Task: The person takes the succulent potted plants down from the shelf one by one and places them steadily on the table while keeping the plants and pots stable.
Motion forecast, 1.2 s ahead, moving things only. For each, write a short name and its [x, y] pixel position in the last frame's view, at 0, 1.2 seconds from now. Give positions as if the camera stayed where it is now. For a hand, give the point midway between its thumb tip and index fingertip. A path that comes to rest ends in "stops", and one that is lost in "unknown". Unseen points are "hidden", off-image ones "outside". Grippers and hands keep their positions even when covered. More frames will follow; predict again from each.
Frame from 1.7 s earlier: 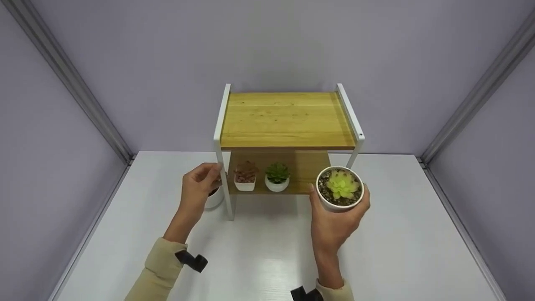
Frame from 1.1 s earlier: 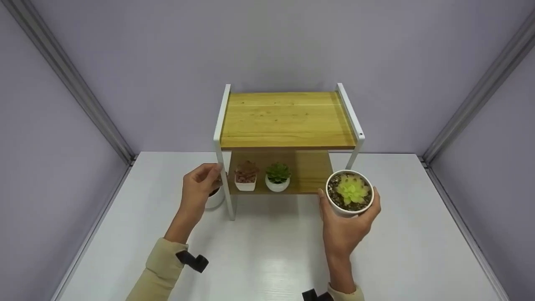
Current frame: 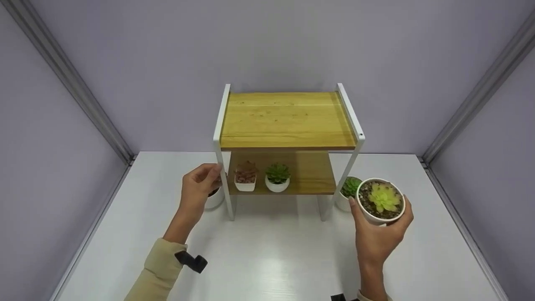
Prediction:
yellow-green succulent in large white pot: [380, 202] [395, 202]
right hand: [375, 196] [392, 197]

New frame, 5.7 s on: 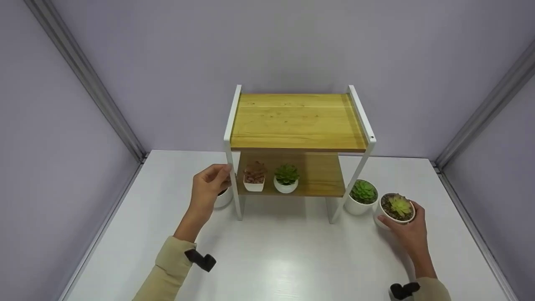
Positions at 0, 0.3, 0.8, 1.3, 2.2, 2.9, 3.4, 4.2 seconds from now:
left hand: [234, 167] [234, 168] [234, 168] [234, 168] [234, 172] [241, 185] [249, 187] [270, 191]
right hand: [394, 207] [394, 207] [395, 207] [400, 205] [406, 195] [395, 190] [382, 184] [370, 173]

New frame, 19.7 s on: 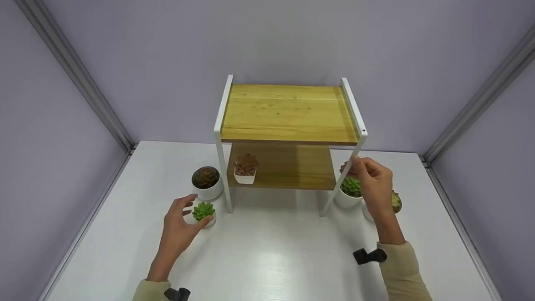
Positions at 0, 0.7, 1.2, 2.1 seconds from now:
left hand: [206, 204] [215, 200] [217, 196] [231, 188]

